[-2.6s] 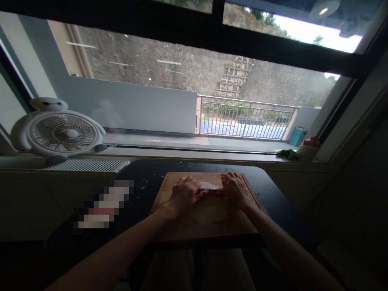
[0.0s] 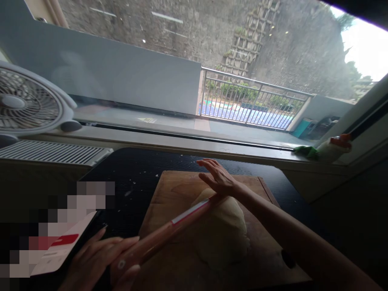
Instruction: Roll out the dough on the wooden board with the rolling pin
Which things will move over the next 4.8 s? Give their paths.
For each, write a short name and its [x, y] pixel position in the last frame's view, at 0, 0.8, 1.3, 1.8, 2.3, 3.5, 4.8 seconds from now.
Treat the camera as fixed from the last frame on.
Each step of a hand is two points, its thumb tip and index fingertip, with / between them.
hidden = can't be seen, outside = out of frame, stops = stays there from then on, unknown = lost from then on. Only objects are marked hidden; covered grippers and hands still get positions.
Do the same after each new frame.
wooden rolling pin with red and white label: [179, 223] [182, 235] [204, 214] [205, 215] [202, 214] [202, 206] [196, 213]
right hand: [200, 177]/[197, 163] [227, 203]/[219, 192] [248, 204]/[243, 194] [244, 205]/[239, 199] unknown

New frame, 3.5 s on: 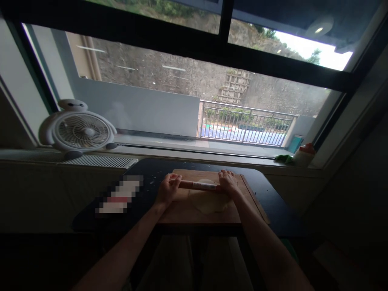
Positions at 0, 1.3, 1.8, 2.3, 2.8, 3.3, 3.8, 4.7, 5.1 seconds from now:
wooden rolling pin with red and white label: [198, 186] [194, 188] [192, 189] [196, 194] [197, 198] [199, 197] [199, 199] [197, 204] [198, 207]
left hand: [181, 176]/[179, 177] [177, 175]/[171, 173] [177, 176]/[174, 176] [182, 183]/[180, 189] [187, 185]/[185, 192] [188, 183]/[185, 190] [188, 183]/[185, 190] [187, 191]/[183, 199] [188, 195]/[185, 201]
right hand: [220, 173]/[220, 174] [219, 181]/[219, 178] [219, 185]/[217, 186] [220, 193]/[220, 188] [220, 195]/[221, 187] [220, 194]/[221, 187] [221, 193]/[220, 191] [222, 204]/[222, 195] [222, 198]/[221, 193]

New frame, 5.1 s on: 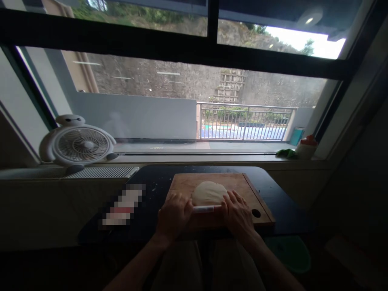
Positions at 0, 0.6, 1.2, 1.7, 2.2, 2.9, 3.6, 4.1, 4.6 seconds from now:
wooden rolling pin with red and white label: [201, 210] [200, 204] [195, 202] [199, 200] [202, 200] [202, 199] [200, 195] [193, 199] [201, 193]
left hand: [190, 198]/[187, 205] [193, 189]/[194, 189] [190, 188]/[191, 185] [197, 181]/[198, 180] unknown
right hand: [224, 199]/[223, 194] [217, 205]/[216, 199] [218, 219]/[209, 205] [215, 214]/[211, 207] [216, 215]/[212, 208] [216, 211]/[213, 205] [216, 201]/[215, 198] [208, 213]/[205, 205] [215, 203]/[213, 200]

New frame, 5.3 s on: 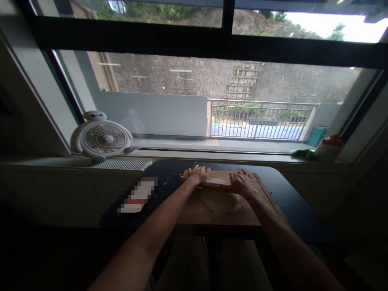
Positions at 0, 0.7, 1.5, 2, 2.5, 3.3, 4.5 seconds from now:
wooden rolling pin with red and white label: [210, 184] [203, 183] [203, 184] [205, 189] [203, 181] [202, 184] [204, 174]
left hand: [210, 171]/[209, 170] [200, 176]/[198, 179] [204, 182]/[200, 180] [205, 187]/[203, 182] [204, 177]/[202, 174] [212, 186]/[207, 175] [203, 170]/[200, 172]
right hand: [231, 178]/[232, 179] [216, 169]/[217, 175] [214, 173]/[215, 176] [217, 177]/[218, 178] [211, 170]/[213, 173] [216, 175]/[217, 176] [218, 170]/[219, 173]

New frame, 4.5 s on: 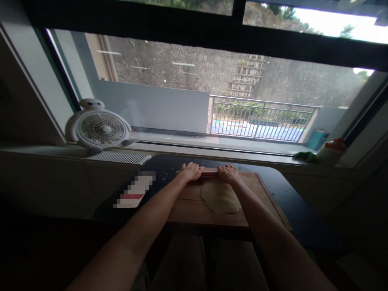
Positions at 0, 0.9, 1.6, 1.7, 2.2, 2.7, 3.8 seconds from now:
wooden rolling pin with red and white label: [204, 172] [207, 170] [203, 184] [204, 180] [210, 176] [206, 179] [208, 184]
left hand: [204, 168]/[200, 169] [209, 173]/[207, 167] [205, 187]/[207, 178] [206, 182]/[207, 174] [213, 176]/[215, 176] [220, 175]/[219, 176] [222, 183]/[215, 187]
right hand: [219, 168]/[220, 171] [222, 173]/[224, 175] [226, 184]/[226, 182] [226, 179]/[226, 181] [231, 183]/[228, 184] [228, 176]/[227, 179] [225, 176]/[225, 176]

